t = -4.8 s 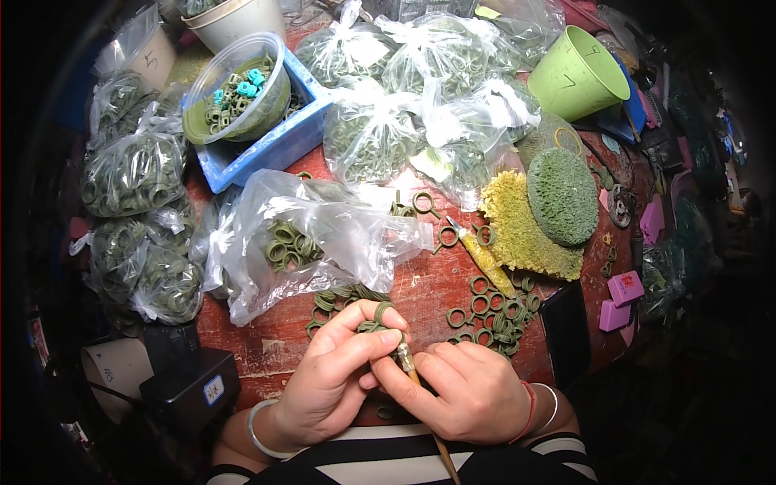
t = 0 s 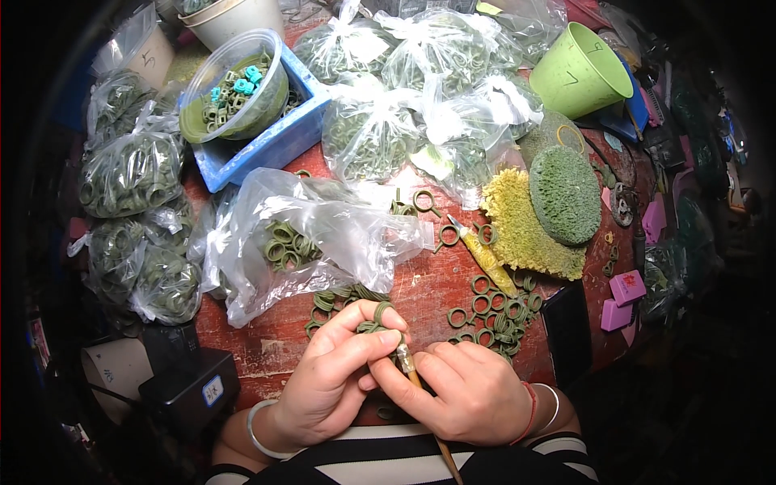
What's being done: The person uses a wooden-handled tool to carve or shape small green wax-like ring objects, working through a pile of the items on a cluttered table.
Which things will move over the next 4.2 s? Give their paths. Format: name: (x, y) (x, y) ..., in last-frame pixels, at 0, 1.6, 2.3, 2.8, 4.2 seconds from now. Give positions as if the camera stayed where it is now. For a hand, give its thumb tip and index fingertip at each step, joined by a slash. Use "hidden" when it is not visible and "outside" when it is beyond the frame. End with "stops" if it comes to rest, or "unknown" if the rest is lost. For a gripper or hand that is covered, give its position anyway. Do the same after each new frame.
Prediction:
wooden-handled carving knife: (426, 404) (423, 404) (425, 404) (448, 393) (543, 382)
bunch of green wax rings: (378, 326) (376, 328) (377, 326) (374, 320) (391, 338)
left hand: (389, 332)/(395, 320) (389, 337)/(394, 322) (389, 330)/(395, 319) (382, 330)/(385, 304) (419, 366)/(413, 324)
right hand: (410, 387)/(383, 361) (410, 389)/(380, 365) (409, 386)/(384, 359) (406, 404)/(397, 352) (457, 359)/(460, 342)

